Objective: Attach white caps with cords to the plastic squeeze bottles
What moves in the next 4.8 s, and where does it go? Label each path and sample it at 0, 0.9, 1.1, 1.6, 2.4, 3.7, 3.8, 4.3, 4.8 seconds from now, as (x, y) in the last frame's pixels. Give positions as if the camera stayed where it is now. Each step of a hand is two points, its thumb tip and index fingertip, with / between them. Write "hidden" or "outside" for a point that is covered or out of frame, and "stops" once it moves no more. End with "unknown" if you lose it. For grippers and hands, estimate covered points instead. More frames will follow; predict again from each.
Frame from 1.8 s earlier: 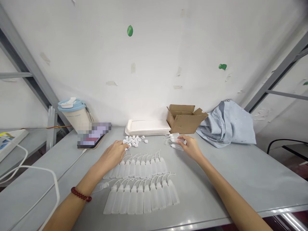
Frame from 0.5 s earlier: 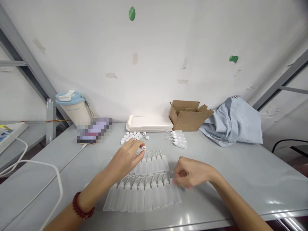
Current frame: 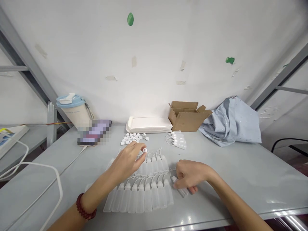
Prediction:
translucent plastic squeeze bottle: (181, 187) (165, 158) (165, 161) (166, 163) (165, 161) (167, 162) (167, 162) (165, 161) (165, 162)
small white cap: (145, 150) (156, 156) (157, 157) (157, 160) stops
left hand: (143, 153)/(146, 151) (156, 157)/(157, 157) (157, 159)/(158, 158) (156, 161)/(160, 160) (159, 160)/(158, 167) (159, 161)/(159, 168) (160, 160)/(158, 172) (158, 162)/(158, 167) (158, 159)/(155, 173)
right hand: (180, 186)/(193, 190) (161, 161)/(168, 159) (160, 163)/(165, 162) (159, 166)/(163, 164) (162, 161)/(164, 161) (162, 162)/(164, 161) (162, 162)/(164, 161) (162, 164)/(164, 160) (162, 166)/(162, 161)

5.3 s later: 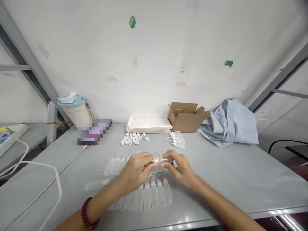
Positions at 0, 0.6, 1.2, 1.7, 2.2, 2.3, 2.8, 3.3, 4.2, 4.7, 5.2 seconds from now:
translucent plastic squeeze bottle: (164, 160) (164, 163) (166, 160) (162, 162) (163, 161) (164, 161) (164, 160) (171, 145) (179, 137) stops
small white cap: (156, 160) (156, 162) (157, 160) (155, 161) (156, 161) (156, 161) (159, 160) (164, 145) (173, 136) (172, 136) hidden
left hand: (157, 161)/(155, 169) (156, 159)/(147, 173) (157, 162)/(153, 172) (157, 155)/(154, 172) (158, 157)/(153, 173) (157, 158)/(154, 172) (157, 158)/(156, 169) (136, 144)/(138, 146) (123, 145)/(126, 146) (128, 144)/(130, 142) (129, 144)/(132, 142)
right hand: (163, 161)/(163, 160) (162, 165)/(163, 163) (162, 161)/(164, 162) (162, 165)/(158, 158) (164, 163)/(159, 159) (164, 162)/(159, 160) (165, 153)/(164, 162) (170, 144)/(170, 143) (181, 139)/(181, 137) (176, 140)/(176, 142) (166, 161)/(169, 163)

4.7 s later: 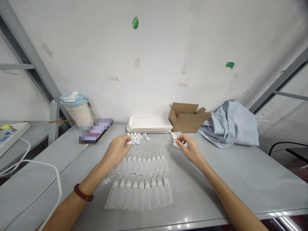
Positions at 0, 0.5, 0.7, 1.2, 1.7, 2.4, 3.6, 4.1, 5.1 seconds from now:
translucent plastic squeeze bottle: (165, 164) (165, 164) (165, 163) (167, 162) (168, 153) (163, 162) (163, 158) stops
small white cap: hidden (131, 142) (132, 137) (135, 142) (148, 153) (155, 154) (157, 158) stops
left hand: (129, 144)/(131, 142) (130, 144)/(134, 142) (123, 145)/(131, 146) (135, 143)/(137, 141) (150, 152)/(147, 150) (156, 155)/(154, 153) (158, 156)/(157, 163) (156, 160)/(161, 159) (158, 157)/(157, 163)
right hand: (177, 140)/(177, 142) (167, 161)/(170, 163) (167, 161)/(170, 162) (168, 159)/(171, 159) (168, 153)/(171, 155) (161, 161)/(159, 163) (163, 155)/(162, 156) (163, 153)/(163, 157) (163, 152)/(164, 155)

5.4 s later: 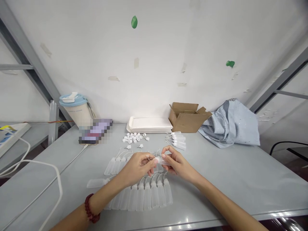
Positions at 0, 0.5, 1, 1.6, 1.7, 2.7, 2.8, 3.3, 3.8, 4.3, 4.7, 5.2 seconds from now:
translucent plastic squeeze bottle: (165, 161) (165, 161) (163, 162) (163, 158) (163, 158) (163, 159) (163, 159) (163, 158) (162, 162) (162, 160) (162, 159) (173, 141)
small white cap: (157, 159) (158, 160) (157, 160) (156, 157) (156, 157) (156, 159) (156, 159) (156, 158) (157, 162) (156, 160) (155, 159) (166, 140)
left hand: (159, 160)/(158, 168) (160, 158)/(158, 167) (159, 159)/(154, 170) (157, 155)/(154, 167) (158, 156)/(155, 167) (157, 160)/(157, 171) (157, 160)/(157, 170) (157, 155)/(156, 170) (157, 162)/(155, 175) (158, 159)/(155, 172) (158, 157)/(157, 171) (146, 144)/(147, 151)
right hand: (162, 154)/(163, 157) (162, 155)/(163, 158) (161, 158)/(161, 158) (161, 158)/(160, 161) (161, 157)/(161, 162) (163, 154)/(169, 166) (163, 153)/(168, 166) (163, 159)/(159, 156) (163, 156)/(167, 167) (162, 155)/(163, 163) (164, 160)/(159, 160) (174, 142)/(170, 143)

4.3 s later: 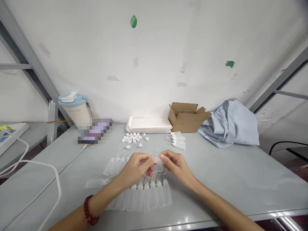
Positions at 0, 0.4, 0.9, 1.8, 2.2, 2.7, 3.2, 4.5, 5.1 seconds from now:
translucent plastic squeeze bottle: (162, 160) (161, 159) (172, 141) (180, 135) stops
small white cap: (155, 160) (154, 159) (165, 140) (174, 133) stops
small white cap: (141, 145) (141, 145) (141, 145) (141, 145) (141, 145) (141, 145) (141, 146) (144, 149) (145, 150)
left hand: (157, 159)/(154, 172) (157, 157)/(156, 171) (145, 144)/(146, 151) (144, 152)/(145, 150) (146, 153)/(145, 151) (146, 152)/(145, 153) (144, 148)/(144, 147) (146, 150)/(145, 148) (148, 151)/(146, 150)
right hand: (161, 155)/(163, 163) (163, 160)/(159, 160) (173, 142)/(169, 143) (183, 135)/(181, 133) (183, 135)/(181, 134) (185, 135)/(182, 133) (169, 149)/(169, 153) (161, 162)/(164, 166) (164, 161)/(168, 165)

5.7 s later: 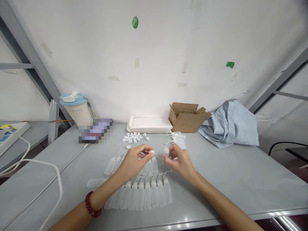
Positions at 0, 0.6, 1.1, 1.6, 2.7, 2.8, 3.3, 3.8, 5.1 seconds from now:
translucent plastic squeeze bottle: (167, 153) (164, 157) (164, 158) (164, 158) (165, 159) (164, 159) (164, 159) (164, 160) (163, 156)
small white cap: (152, 151) (155, 155) (157, 157) (156, 156) (156, 156) (156, 157) (157, 157) (157, 159) (155, 156)
left hand: (153, 153)/(154, 152) (156, 155)/(157, 156) (158, 157)/(157, 160) (158, 159)/(158, 156) (157, 157)/(158, 159) (157, 154)/(156, 162) (157, 159)/(159, 161) (157, 159)/(157, 167) (156, 154)/(152, 169)
right hand: (164, 156)/(169, 156) (163, 158)/(165, 158) (166, 157)/(164, 162) (161, 160)/(163, 159) (160, 159)/(165, 159) (160, 159)/(166, 159) (161, 156)/(166, 159) (160, 158)/(164, 160) (162, 158)/(157, 155)

